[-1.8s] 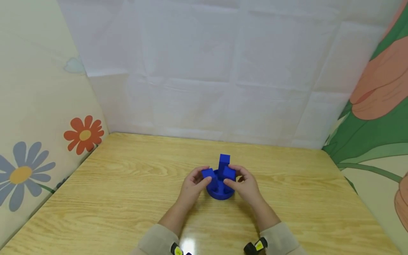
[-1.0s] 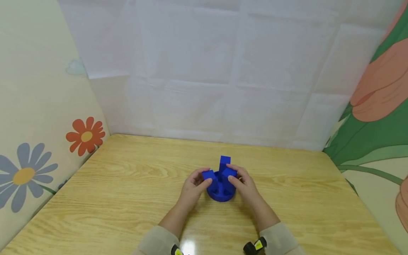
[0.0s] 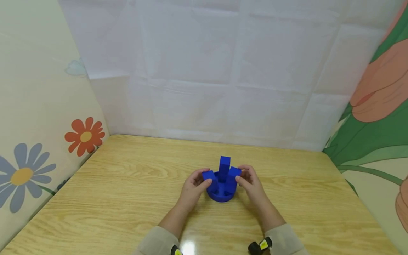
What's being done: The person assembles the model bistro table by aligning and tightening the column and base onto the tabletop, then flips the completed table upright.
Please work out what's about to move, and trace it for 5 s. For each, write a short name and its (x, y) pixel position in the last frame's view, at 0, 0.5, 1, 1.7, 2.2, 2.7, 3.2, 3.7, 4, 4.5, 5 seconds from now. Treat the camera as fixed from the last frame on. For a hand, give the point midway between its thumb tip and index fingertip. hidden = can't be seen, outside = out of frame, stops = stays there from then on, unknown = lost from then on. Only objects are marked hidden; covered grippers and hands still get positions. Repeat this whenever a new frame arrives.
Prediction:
right hand: (223, 171) (223, 173) (227, 175) (223, 175) (218, 180) (224, 179) (215, 179) (217, 176) (216, 175) (215, 173) (222, 173)

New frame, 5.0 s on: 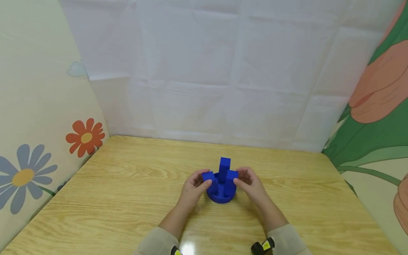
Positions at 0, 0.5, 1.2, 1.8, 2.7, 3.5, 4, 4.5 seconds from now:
right hand: (222, 174) (222, 175) (226, 181) (220, 179) (219, 180) (217, 185) (217, 182) (221, 179)

